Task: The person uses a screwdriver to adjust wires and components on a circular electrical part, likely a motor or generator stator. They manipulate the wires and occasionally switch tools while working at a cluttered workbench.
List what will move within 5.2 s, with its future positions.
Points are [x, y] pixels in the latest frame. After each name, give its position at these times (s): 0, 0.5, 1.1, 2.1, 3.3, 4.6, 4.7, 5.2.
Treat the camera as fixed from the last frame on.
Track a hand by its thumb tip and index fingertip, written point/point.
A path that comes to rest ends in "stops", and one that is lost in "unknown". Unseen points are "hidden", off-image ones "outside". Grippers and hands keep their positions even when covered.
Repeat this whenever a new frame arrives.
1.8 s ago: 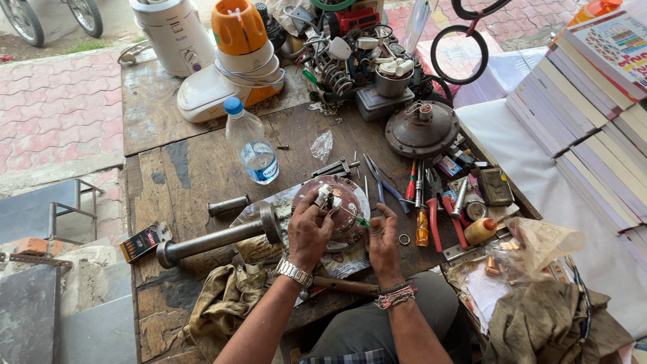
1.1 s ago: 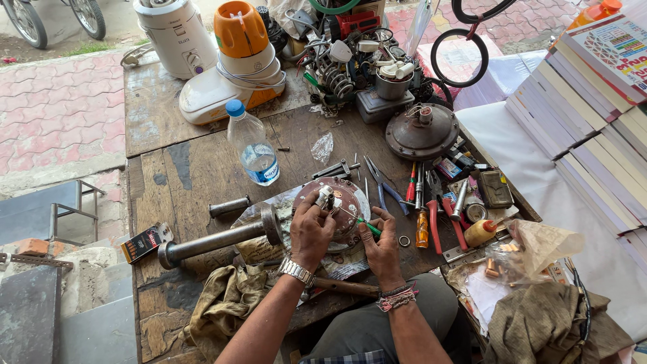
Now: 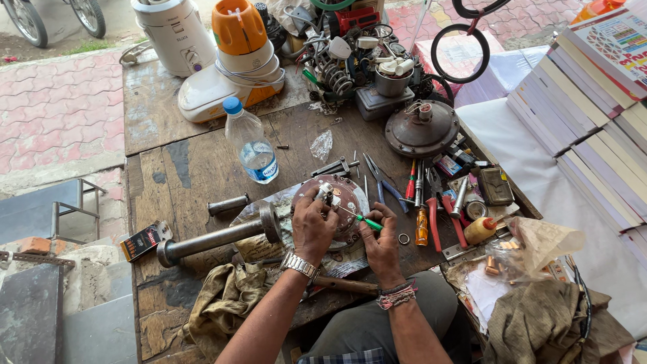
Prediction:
right hand: [363, 223]/[375, 204] [362, 222]/[370, 210] [365, 224]/[366, 215] [364, 225]/[359, 219] [362, 223]/[363, 219] [366, 221]/[370, 215] [365, 220]/[372, 213] [364, 222]/[367, 216]

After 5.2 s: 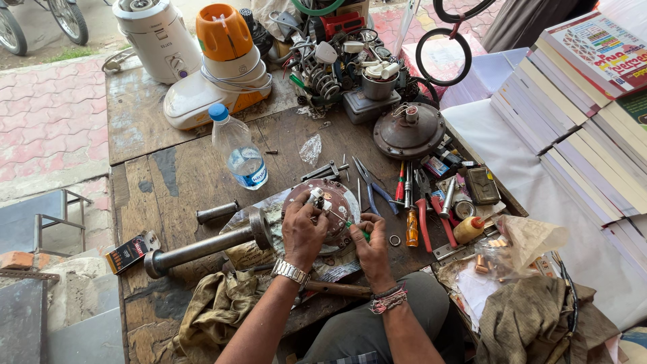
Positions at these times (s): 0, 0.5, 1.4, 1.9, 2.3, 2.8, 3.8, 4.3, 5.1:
green-handled screwdriver: [350, 224] [347, 225] [350, 241] [335, 248] [345, 244] [338, 245] [345, 236] stops
left hand: [324, 214]/[319, 216] [323, 215]/[319, 214] [302, 236]/[301, 228] [311, 237]/[314, 225] [317, 235]/[318, 225] [317, 234]/[320, 226] [318, 230]/[318, 225] [325, 232]/[326, 224] [325, 234]/[325, 227]
right hand: [355, 225]/[358, 219] [343, 230]/[344, 218] [341, 239]/[345, 234] [315, 246]/[320, 231] [330, 237]/[330, 233] [331, 239]/[325, 224] [331, 230]/[329, 224] [341, 241]/[333, 227] [330, 236]/[334, 231]

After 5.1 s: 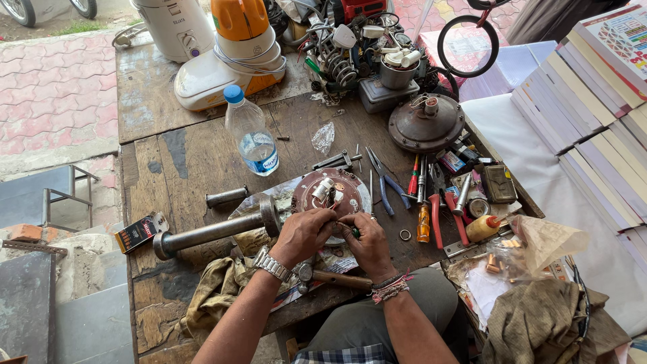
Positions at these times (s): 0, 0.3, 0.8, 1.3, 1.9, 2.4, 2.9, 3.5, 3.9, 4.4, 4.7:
green-handled screwdriver: [355, 232] hidden hidden hidden hidden hidden hidden [355, 235] [382, 227] [378, 227] [379, 220]
left hand: [333, 225]/[334, 218] [335, 226]/[335, 219] [332, 225]/[335, 218] [334, 223]/[336, 219] [336, 222]/[337, 217] [334, 222]/[337, 216] [333, 224]/[336, 217] [332, 226]/[333, 220] [336, 218]/[333, 217] [329, 208]/[326, 199] [329, 209]/[326, 197]
right hand: [338, 227]/[343, 222] [341, 222]/[339, 225] [343, 229]/[343, 219] [342, 230]/[346, 221] [344, 226]/[347, 220] [342, 229]/[345, 219] [342, 229]/[342, 216] [341, 225]/[344, 223] [369, 213]/[363, 220] [366, 213]/[363, 222] [370, 217]/[376, 205]

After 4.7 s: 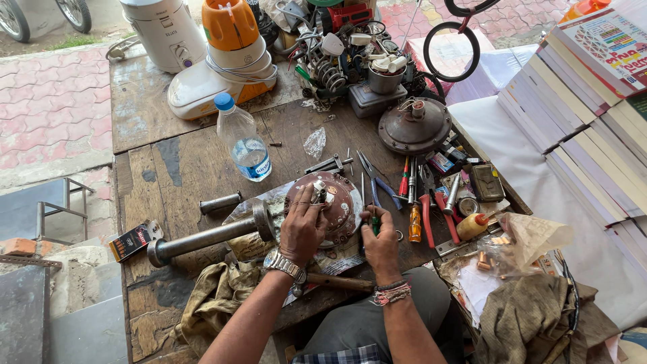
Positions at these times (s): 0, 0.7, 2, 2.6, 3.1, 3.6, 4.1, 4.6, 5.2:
green-handled screwdriver: [373, 222] [356, 219] stops
right hand: [363, 219]/[369, 208] [355, 222]/[358, 214] [353, 222]/[354, 213] [356, 220]/[353, 217] [351, 221]/[351, 215] [352, 221]/[351, 216] [352, 222]/[353, 215] [357, 220]/[355, 211] [351, 222]/[351, 215]

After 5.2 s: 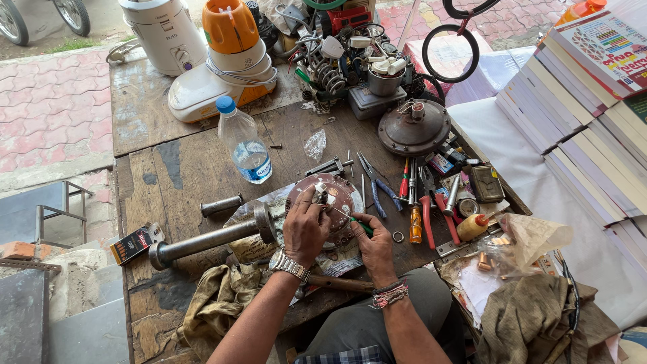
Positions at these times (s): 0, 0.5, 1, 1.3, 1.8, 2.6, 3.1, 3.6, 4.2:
right hand: [351, 224]/[352, 216] [353, 221]/[351, 218] [353, 221]/[352, 219] [352, 222]/[351, 220] [360, 216]/[364, 209] [358, 219]/[350, 218] [357, 219]/[350, 218] [361, 218]/[357, 212] [355, 224]/[356, 216]

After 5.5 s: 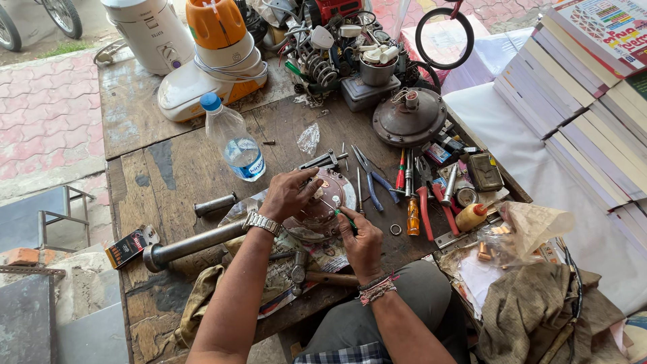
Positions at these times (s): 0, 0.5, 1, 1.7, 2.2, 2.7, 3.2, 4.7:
green-handled screwdriver: [339, 212] [337, 213] [337, 212] [341, 209] [356, 207] [368, 213] [353, 206] hidden
reddish-brown fan motor with wires and white capacitor: [318, 204] [318, 205] [318, 204] [318, 205] [319, 203] [331, 218] [324, 218] [323, 216]
right hand: [340, 217]/[341, 208] [339, 217]/[340, 208] [337, 216]/[339, 206] [340, 215]/[339, 205] [354, 213]/[353, 204] [364, 219]/[368, 207] [342, 206]/[344, 195] [333, 200]/[336, 192]

